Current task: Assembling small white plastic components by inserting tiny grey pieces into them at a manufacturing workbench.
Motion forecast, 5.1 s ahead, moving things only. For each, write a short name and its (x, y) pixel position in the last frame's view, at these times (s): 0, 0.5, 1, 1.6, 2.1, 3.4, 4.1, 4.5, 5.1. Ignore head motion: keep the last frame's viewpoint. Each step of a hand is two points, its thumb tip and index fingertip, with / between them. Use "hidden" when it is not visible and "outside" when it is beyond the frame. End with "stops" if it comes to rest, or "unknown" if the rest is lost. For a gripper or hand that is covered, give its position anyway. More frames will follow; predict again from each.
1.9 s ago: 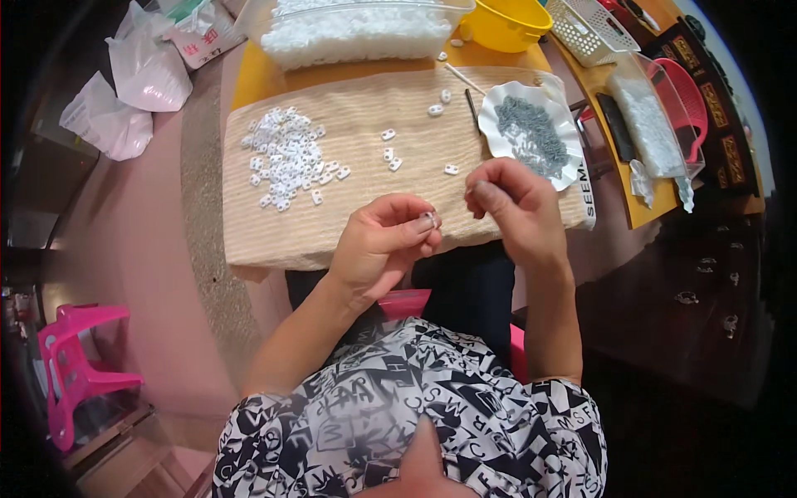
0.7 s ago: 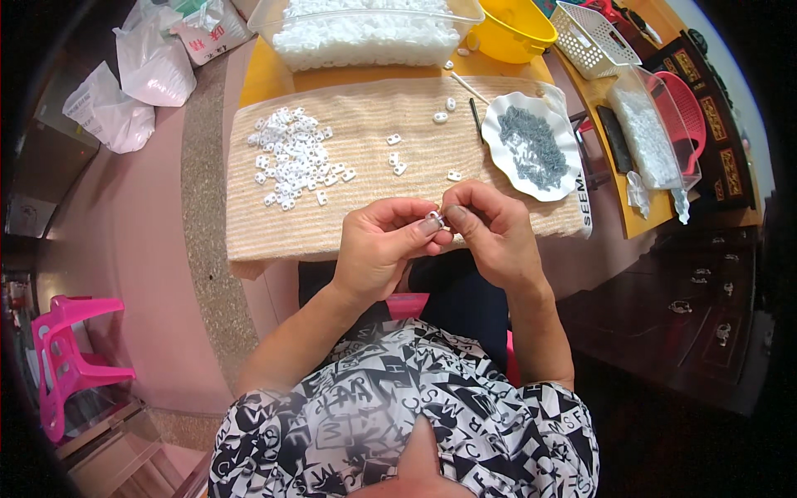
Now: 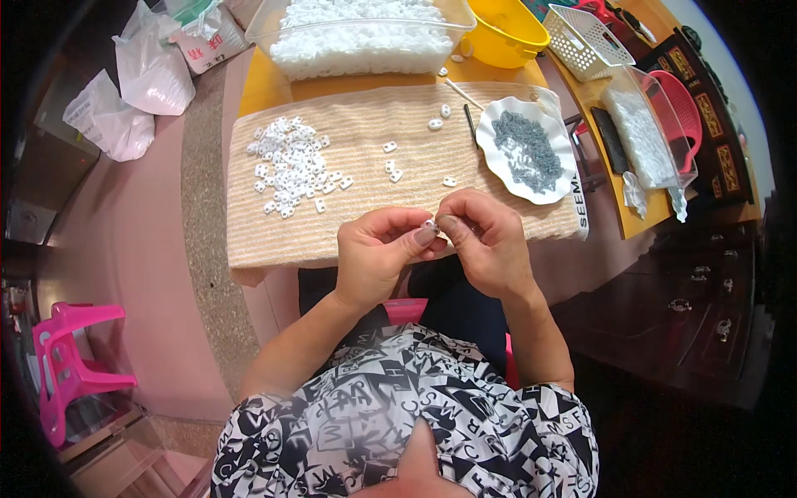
small white plastic insert: (431, 225) (426, 229) (415, 206) (419, 220) (369, 184) (389, 199) (426, 224) stops
white oval plastic shell: (435, 123) (435, 123) (435, 123) (435, 123) (435, 123) (435, 182) (445, 216) (441, 213) (436, 218)
left hand: (427, 231)/(431, 218) (425, 239)/(426, 226) (407, 211)/(409, 198) (417, 222)/(419, 214) (362, 185)/(362, 176) (384, 198)/(386, 189) (420, 226)/(425, 215) stops
right hand: (443, 221)/(448, 223) (437, 231)/(443, 229) (444, 206)/(432, 197) (429, 216)/(428, 217) (490, 168)/(489, 161) (445, 169)/(430, 178) (455, 221)/(447, 208) (450, 220)/(444, 207) (447, 229)/(440, 210)

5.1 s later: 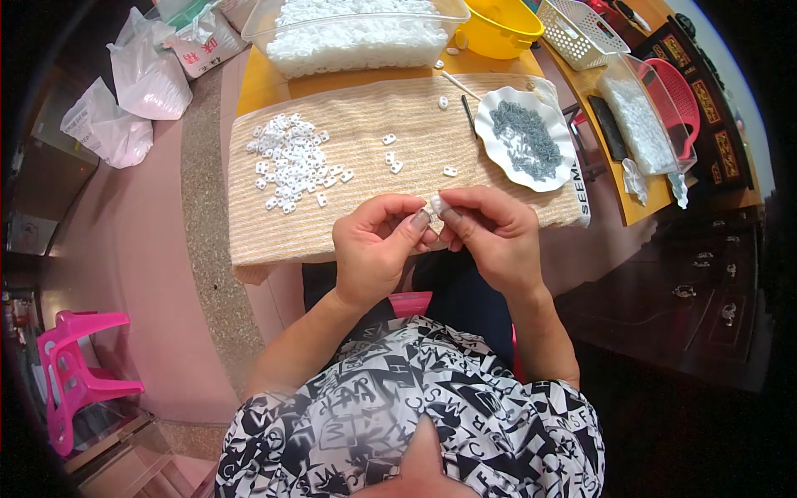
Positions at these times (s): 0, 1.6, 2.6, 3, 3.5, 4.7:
small white plastic insert: (427, 212) (428, 235) (415, 243) hidden hidden hidden
white oval plastic shell: (438, 205) (434, 228) (421, 236) (419, 231) (420, 222) (411, 213)
left hand: (421, 215)/(424, 205) (429, 243)/(435, 208) (425, 246)/(421, 225) (421, 243)/(418, 218) (418, 240)/(420, 204) (410, 230)/(410, 201)
right hand: (450, 217)/(442, 198) (449, 232)/(438, 216) (434, 241)/(425, 227) (433, 238)/(421, 221) (434, 226)/(421, 209) (425, 218)/(416, 207)

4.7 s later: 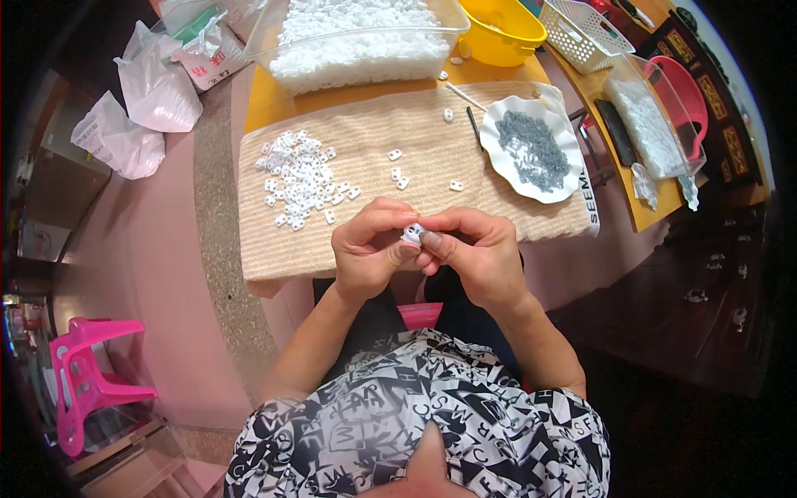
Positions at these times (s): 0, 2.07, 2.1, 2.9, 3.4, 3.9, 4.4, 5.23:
white oval plastic shell: (413, 233) (403, 229) (403, 227) (535, 41) (499, 11) (492, 11) hidden hidden
left hand: (415, 248)/(413, 219) (406, 246)/(408, 209) (406, 245)/(408, 207) (401, 231)/(397, 204) (399, 246)/(402, 228) (395, 253)/(392, 236) (416, 230)/(413, 210) (395, 153)/(390, 151)
right hand: (428, 236)/(420, 225) (419, 231)/(412, 219) (419, 231)/(413, 218) (541, 39)/(539, 38) (500, 9)/(498, 10) (496, 9)/(491, 8) outside (518, 150)/(517, 150)

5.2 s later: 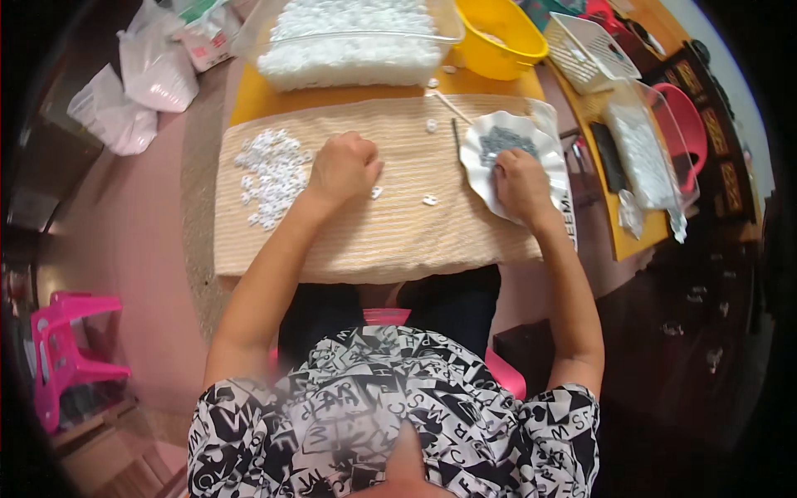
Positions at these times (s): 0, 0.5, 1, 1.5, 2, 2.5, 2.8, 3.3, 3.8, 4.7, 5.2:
small white plastic insert: hidden (375, 160) (369, 214) (375, 222) (391, 243) (409, 254) hidden hidden hidden hidden hidden
tiny grey piece: hidden hidden hidden hidden (484, 202) (432, 247) (448, 239) (472, 226) (494, 214) (498, 217) (501, 213)
left hand: (376, 160)/(371, 157) (370, 152)/(374, 157) (358, 219)/(363, 207) (368, 228)/(371, 214) (384, 245)/(387, 231) (402, 256)/(409, 240) (428, 241)/(436, 235) (464, 232)/(474, 234) (484, 220)/(491, 216) (489, 222)/(497, 215) (493, 216)/(493, 214)
right hand: (504, 168)/(503, 168) (517, 166)/(517, 166) (514, 171)/(508, 165) (513, 167)/(511, 171) (492, 202)/(486, 199) (443, 246)/(440, 237) (451, 238)/(448, 228) (478, 225)/(479, 217) (501, 217)/(502, 209) (504, 219)/(510, 208) (506, 213)/(513, 207)

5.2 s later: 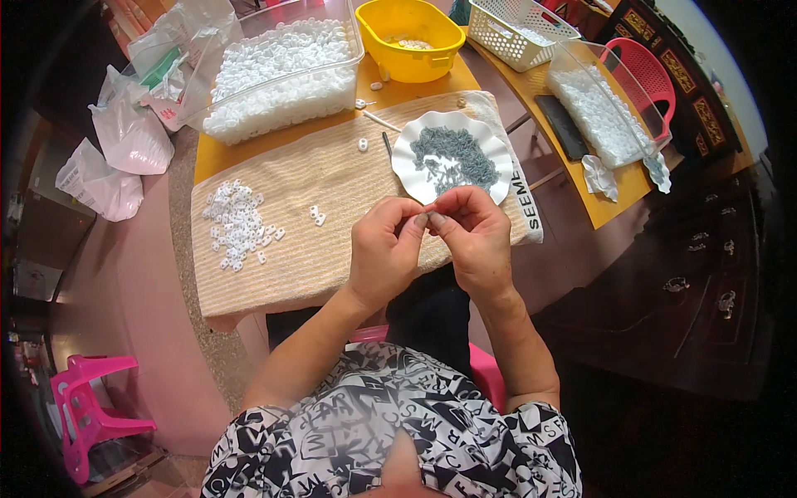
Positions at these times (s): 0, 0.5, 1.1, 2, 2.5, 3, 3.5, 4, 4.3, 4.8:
small white plastic insert: hidden hidden (405, 203) (328, 270) (322, 269) (328, 268) (333, 274) (330, 273) (333, 266) (326, 249)
tiny grey piece: hidden hidden hidden (343, 249) (329, 259) (331, 259) (336, 270) hidden hidden hidden
left hand: (421, 219)/(420, 217) (425, 218)/(424, 220) (400, 198)/(405, 198) (319, 266)/(328, 258) (312, 273)/(315, 256) (321, 271)/(324, 255) (326, 274)/(329, 267) (325, 277)/(326, 272) (325, 266)/(327, 255) (324, 247)/(323, 242)
right hand: (433, 212)/(438, 206) (432, 218)/(428, 211) (462, 165)/(468, 169) (348, 249)/(346, 249) (335, 259)/(332, 256) (337, 256)/(334, 257) (341, 268)/(342, 268) (338, 271)/(339, 271) (352, 250)/(346, 247) (419, 266)/(418, 265)

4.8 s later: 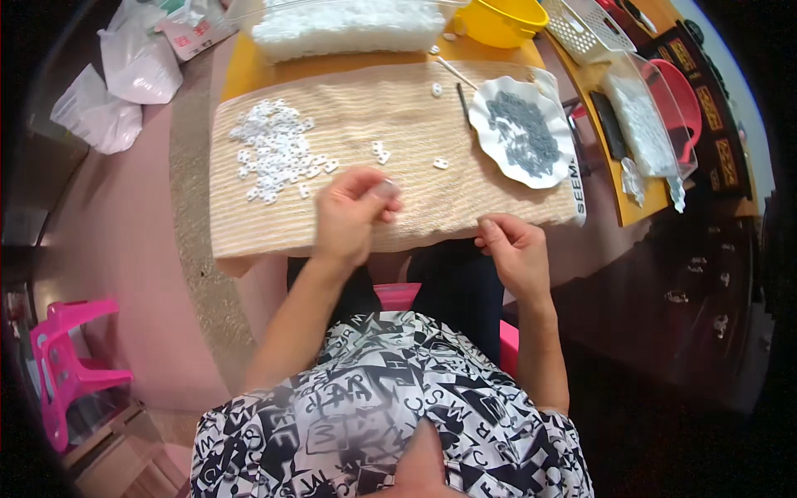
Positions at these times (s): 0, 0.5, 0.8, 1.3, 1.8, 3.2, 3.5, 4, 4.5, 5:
small white plastic insert: (391, 188) (393, 186) (391, 187) (401, 185) (409, 198) (401, 193) (397, 191) (397, 187) (399, 186) (389, 178)
left hand: (390, 186)/(388, 179) (392, 186)/(392, 182) (389, 189)/(391, 184) (402, 186)/(404, 182) (406, 196)/(411, 194) (399, 196)/(400, 190) (395, 191)/(397, 185) (393, 189)/(397, 182) (395, 189)/(397, 184) (386, 180)/(390, 174)
right hand: (484, 223)/(479, 223) (458, 158)/(457, 150) (447, 91)/(444, 86) (426, 121)/(425, 114) (348, 3)/outside (390, 123)/(395, 114) (408, 102)/(406, 93) (423, 92)/(417, 86) (433, 67)/(428, 86) (428, 171)/(421, 165)

